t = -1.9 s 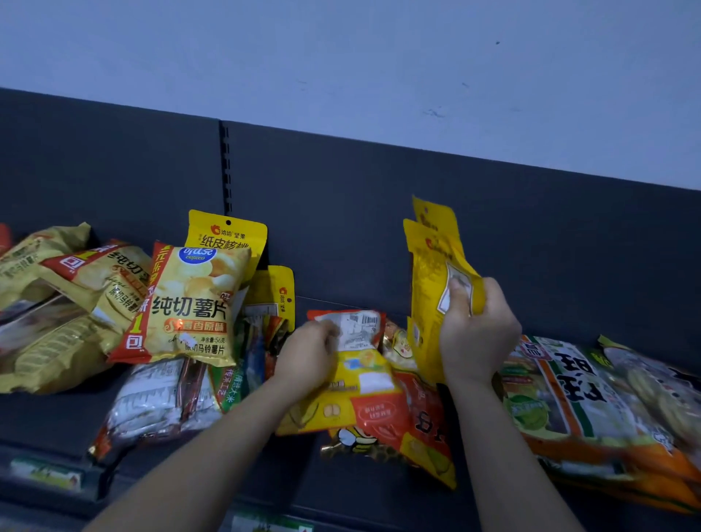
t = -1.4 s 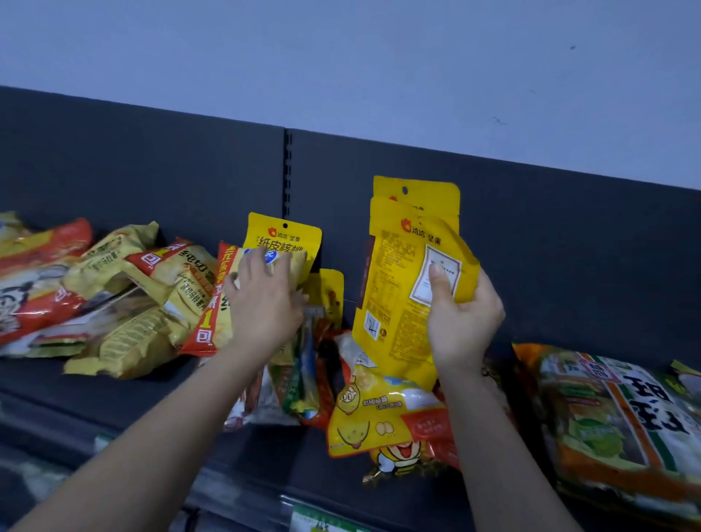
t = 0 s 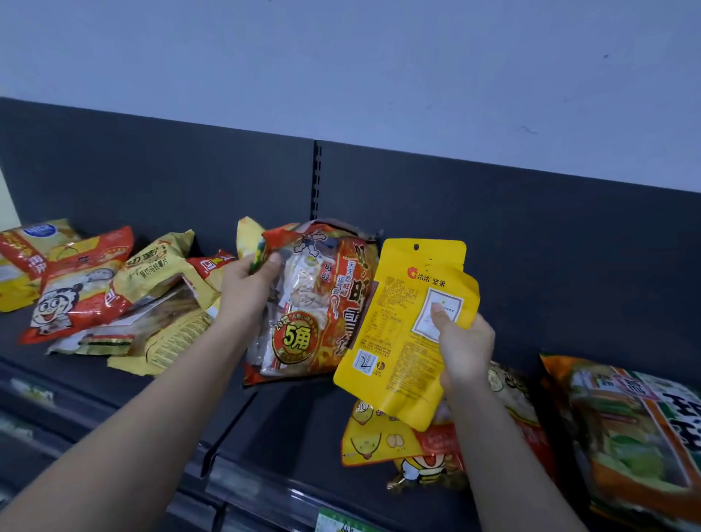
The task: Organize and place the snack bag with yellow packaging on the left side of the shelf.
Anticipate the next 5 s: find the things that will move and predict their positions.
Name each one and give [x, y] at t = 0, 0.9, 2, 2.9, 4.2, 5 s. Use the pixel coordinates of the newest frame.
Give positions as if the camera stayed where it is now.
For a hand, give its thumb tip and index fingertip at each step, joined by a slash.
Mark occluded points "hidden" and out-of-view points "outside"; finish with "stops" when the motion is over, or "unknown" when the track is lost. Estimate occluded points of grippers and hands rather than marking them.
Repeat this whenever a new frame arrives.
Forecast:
yellow walnut pouch: [407, 342] [491, 318] outside outside outside [338, 413]
yellow walnut pouch: [425, 258] [527, 222] outside outside outside [338, 276]
red rice cracker bag: [312, 302] [363, 269] outside outside outside hidden
left hand: [277, 255]/[283, 268] [326, 225]/[336, 224] outside outside outside [278, 379]/[277, 387]
right hand: [434, 303]/[438, 298] [530, 283]/[535, 280] outside outside outside [399, 397]/[384, 357]

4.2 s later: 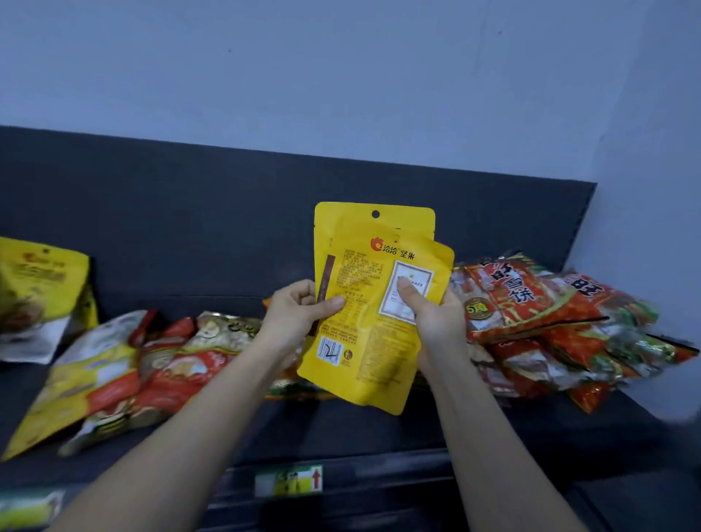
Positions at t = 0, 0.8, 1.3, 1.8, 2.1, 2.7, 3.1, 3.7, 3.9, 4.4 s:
yellow walnut pouch: [378, 316] outside outside outside outside outside outside outside outside outside
yellow walnut pouch: [372, 222] outside outside outside outside outside outside outside outside outside
left hand: [342, 307]/[335, 305] outside outside outside outside outside outside outside outside outside
right hand: [397, 281]/[402, 273] outside outside outside outside outside outside outside outside outside

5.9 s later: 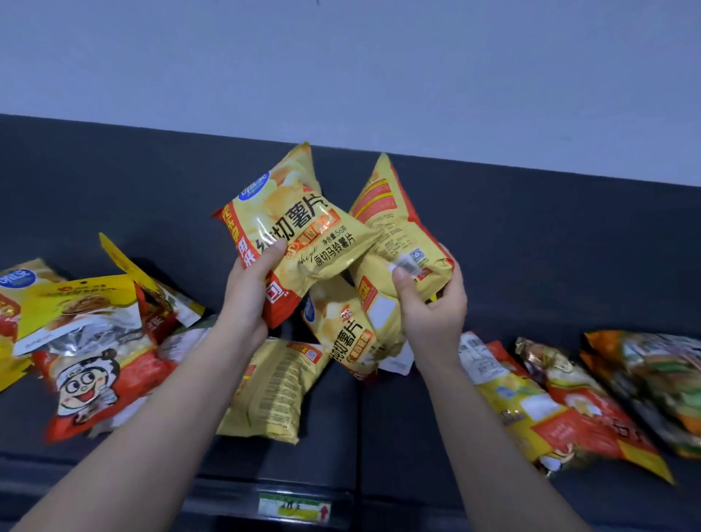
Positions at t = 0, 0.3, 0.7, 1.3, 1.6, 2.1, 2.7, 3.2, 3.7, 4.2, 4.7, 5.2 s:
yellow potato chip bag: [290, 233] [363, 282] [360, 341] [377, 351] [384, 350] [388, 352] [388, 352] [388, 352] [388, 352] hidden hidden hidden
yellow potato chip bag: [396, 243] [443, 268] [417, 362] [443, 372] [440, 369] [445, 361] stops
yellow walnut pouch: [394, 287] [394, 287] [394, 287] [394, 287] [394, 287] [386, 285] [391, 263] [376, 246] [328, 214] [133, 199] [74, 270] [86, 290]
yellow walnut pouch: hidden hidden hidden [428, 302] [428, 302] [422, 300] [443, 267] [444, 250] [411, 228] [239, 220] [141, 265] [151, 294]
left hand: [286, 244]/[283, 243] [355, 286]/[337, 279] [377, 334]/[339, 310] [371, 328]/[334, 306] [381, 316]/[348, 268] [374, 281]/[340, 261] [359, 245]/[354, 253] [335, 241]/[336, 249] [275, 215]/[278, 219] [64, 214]/[62, 213] outside [94, 273]/[74, 273]
right hand: [397, 270]/[427, 249] [440, 307]/[476, 272] [406, 406]/[434, 366] [435, 337]/[444, 353] [419, 307]/[429, 306] [416, 296]/[425, 305] [448, 258]/[452, 265] [464, 245]/[464, 253] [432, 219]/[437, 224] [276, 204]/[277, 208] [173, 247]/[177, 234] [157, 284]/[168, 277]

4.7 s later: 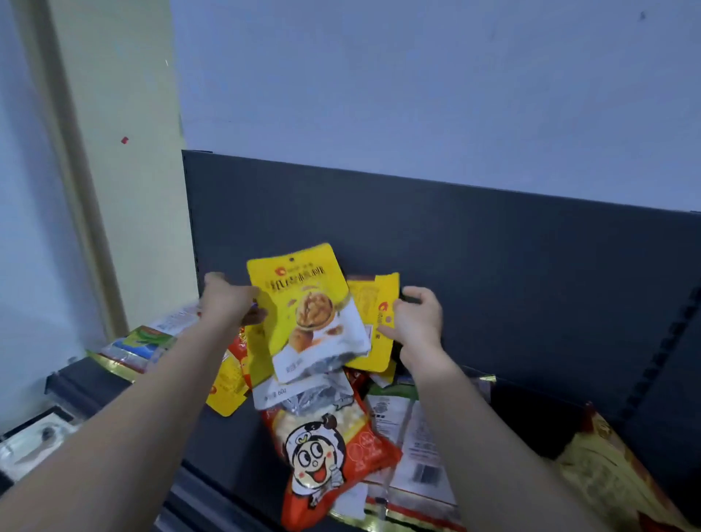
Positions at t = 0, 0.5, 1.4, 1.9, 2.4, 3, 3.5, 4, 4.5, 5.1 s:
yellow potato chip bag: hidden hidden [652, 476] outside outside stops
yellow potato chip bag: outside outside outside outside outside [550, 404] [559, 455] [527, 483] [494, 515] [494, 515]
yellow walnut pouch: [307, 313] [312, 334] [313, 347] stops
yellow walnut pouch: [370, 320] [366, 349] [383, 365] stops
large white snow cracker bag: [414, 450] [414, 450] [414, 450] [414, 450] [414, 450] [414, 450] [426, 466] [454, 418] [454, 400] [484, 425]
left hand: [255, 292]/[231, 281] [321, 317]/[298, 311] [626, 481]/[607, 426] [635, 434]/[565, 388] outside/[523, 458] [495, 380]/[510, 407] outside/[428, 441] [445, 412]/[453, 428] [410, 391]/[419, 381] [375, 476]/[356, 443]
right hand: [400, 303]/[402, 289] [373, 339]/[377, 329] outside/[687, 489] outside/[695, 478] outside/[583, 465] [588, 509]/[615, 387] [582, 488]/[566, 418] [521, 474]/[534, 448] [491, 422]/[508, 415] [498, 423]/[516, 417]

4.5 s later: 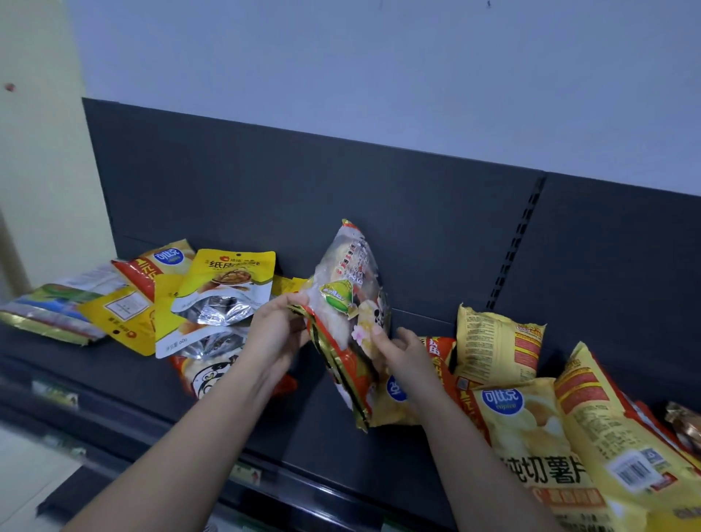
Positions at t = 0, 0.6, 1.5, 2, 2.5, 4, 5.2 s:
yellow walnut pouch: [225, 285] [225, 285] [225, 285] [225, 285] [172, 359] [320, 356] [320, 356]
large white snow cracker bag: [345, 318] [368, 336] [415, 338] [408, 354] [401, 354] [429, 335] [554, 363]
red cartoon-face snack bag: [217, 373] [231, 367] [283, 329] [316, 376] [299, 384] [343, 382] [460, 349]
left hand: [305, 309]/[309, 298] [278, 380]/[267, 361] [286, 303]/[287, 292] [324, 342]/[294, 305] [225, 373]/[229, 355] [340, 388]/[337, 367] [472, 395]/[431, 340]
right hand: [368, 327]/[390, 329] [374, 329]/[393, 328] [429, 329]/[441, 323] [410, 343]/[428, 337] [403, 347]/[420, 338] [426, 325]/[452, 310] [538, 369]/[561, 351]

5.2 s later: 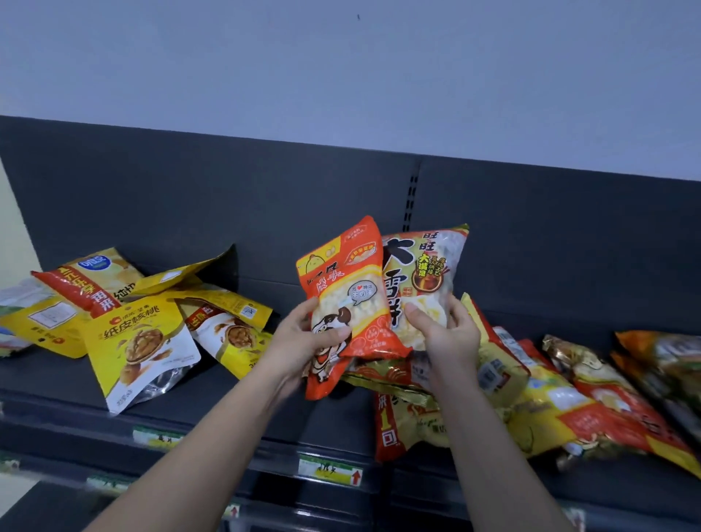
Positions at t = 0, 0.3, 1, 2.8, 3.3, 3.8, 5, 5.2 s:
large white snow cracker bag: [414, 302] [478, 290] outside outside outside outside hidden hidden
red cartoon-face snack bag: [345, 302] [389, 289] [658, 327] outside outside outside hidden hidden
left hand: [350, 334]/[328, 301] [387, 326]/[369, 283] [660, 366]/[602, 297] outside outside [602, 401]/[563, 375] [187, 435]/[162, 416] [161, 405]/[137, 398]
right hand: [404, 308]/[428, 294] [465, 304]/[503, 290] outside outside outside [655, 383]/[620, 343] [267, 397]/[265, 361] [230, 373]/[233, 344]

